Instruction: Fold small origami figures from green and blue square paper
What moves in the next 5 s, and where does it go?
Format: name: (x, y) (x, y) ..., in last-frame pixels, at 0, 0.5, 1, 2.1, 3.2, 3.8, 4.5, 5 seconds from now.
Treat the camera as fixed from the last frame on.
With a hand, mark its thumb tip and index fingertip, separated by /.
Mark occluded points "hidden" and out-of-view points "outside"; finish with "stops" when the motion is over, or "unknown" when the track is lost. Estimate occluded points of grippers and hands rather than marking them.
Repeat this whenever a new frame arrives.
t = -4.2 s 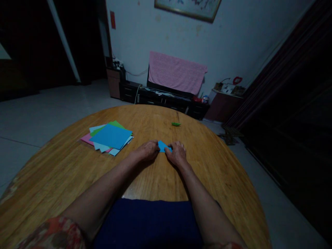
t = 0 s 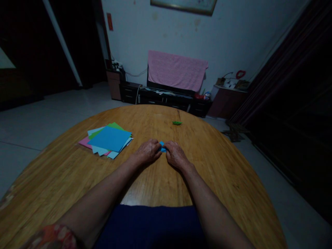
left hand: (160, 152)/(159, 150) (160, 152)/(157, 152) (158, 148)/(157, 150) (158, 148)/(157, 150) (154, 147)/(153, 150) (154, 146)/(150, 149) stops
right hand: (168, 151)/(162, 150) (164, 152)/(162, 151) (169, 150)/(167, 152) (174, 150)/(173, 153) (165, 147)/(165, 151) stops

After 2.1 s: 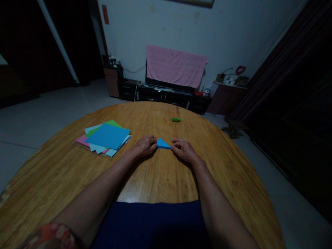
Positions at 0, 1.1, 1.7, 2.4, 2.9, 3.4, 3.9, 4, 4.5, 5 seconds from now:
folded blue origami paper: (162, 144) (160, 144) (159, 144) (159, 144) (159, 144) (159, 144) (159, 143) (159, 143) (158, 144) (155, 144)
left hand: (157, 145)/(156, 147) (153, 144)/(152, 147) (152, 144)/(149, 146) (151, 143)/(148, 145) (151, 143)/(148, 145) (151, 143)/(148, 145) (151, 143)/(148, 144) (150, 142)/(148, 144) (150, 143)/(147, 145) (147, 142)/(148, 144)
right hand: (173, 147)/(172, 150) (164, 144)/(164, 147) (164, 143)/(165, 148) (164, 144)/(165, 148) (164, 145)/(165, 147) (164, 145)/(165, 147) (164, 145)/(165, 147) (164, 145)/(165, 147) (164, 145)/(161, 144) (163, 147)/(157, 147)

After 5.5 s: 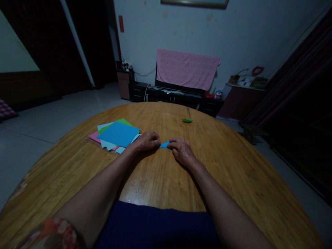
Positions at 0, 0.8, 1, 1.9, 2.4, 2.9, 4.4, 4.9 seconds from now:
left hand: (159, 142)/(158, 144) (160, 144)/(158, 146) (160, 144)/(158, 146) (160, 144)/(158, 145) (160, 144)/(158, 146) (160, 144)/(158, 145) (163, 142)/(166, 142) (164, 145)/(165, 145)

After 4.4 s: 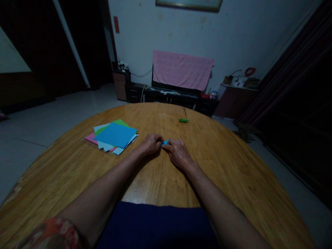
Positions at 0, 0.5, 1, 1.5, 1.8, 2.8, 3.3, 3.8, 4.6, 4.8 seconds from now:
left hand: (160, 141)/(163, 142) (161, 145)/(163, 144) (163, 146)/(162, 145) (165, 146)/(163, 145) (165, 145)/(163, 146) (167, 146)/(163, 146) (170, 147)/(164, 146) stops
right hand: (167, 148)/(161, 147) (172, 147)/(167, 146) (172, 147)/(167, 146) (173, 147)/(168, 147) (178, 147)/(177, 151) (177, 148)/(179, 152) (177, 148)/(179, 152) (181, 148)/(183, 154) stops

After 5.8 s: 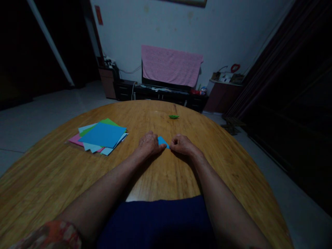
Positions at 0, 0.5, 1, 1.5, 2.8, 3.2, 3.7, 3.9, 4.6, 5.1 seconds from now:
folded blue origami paper: (162, 142) (163, 142) (162, 141) (162, 142) (161, 142) (160, 141) (161, 141) (161, 141) (163, 140) (164, 134)
left hand: (165, 145)/(156, 141) (165, 145)/(157, 141) (166, 145)/(156, 141) (160, 143)/(155, 142) (155, 143)/(155, 144) (154, 142)/(155, 143) (156, 143)/(154, 141) (157, 144)/(155, 142) (158, 143)/(159, 139) (160, 133)/(159, 135)
right hand: (173, 146)/(173, 149) (171, 144)/(173, 148) (170, 145)/(172, 148) (168, 146)/(170, 147) (168, 145)/(168, 145) (164, 144)/(166, 145) (165, 147)/(168, 143) (165, 147)/(167, 145) (165, 144)/(163, 139) (165, 139)/(164, 136)

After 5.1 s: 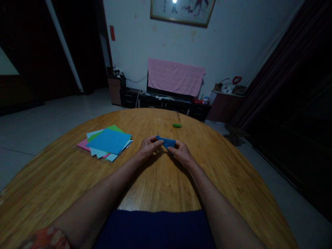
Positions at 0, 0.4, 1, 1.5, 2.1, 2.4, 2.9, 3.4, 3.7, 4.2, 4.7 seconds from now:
folded blue origami paper: (167, 142) (169, 146) (169, 144) (172, 153) (172, 156) (170, 157) (169, 159) stops
left hand: (164, 142)/(162, 143) (167, 145)/(164, 146) (165, 142)/(162, 142) (163, 144)/(163, 143) (162, 147)/(163, 143) (163, 146)/(162, 148) (163, 148)/(157, 153) (163, 148)/(159, 152) (164, 149)/(159, 153) (163, 150)/(163, 149) (165, 151)/(162, 149)
right hand: (168, 148)/(167, 144) (168, 147)/(166, 142) (168, 146)/(168, 146) (169, 142)/(164, 149) (168, 147)/(166, 150) (167, 148)/(167, 150) (166, 150)/(167, 152) stops

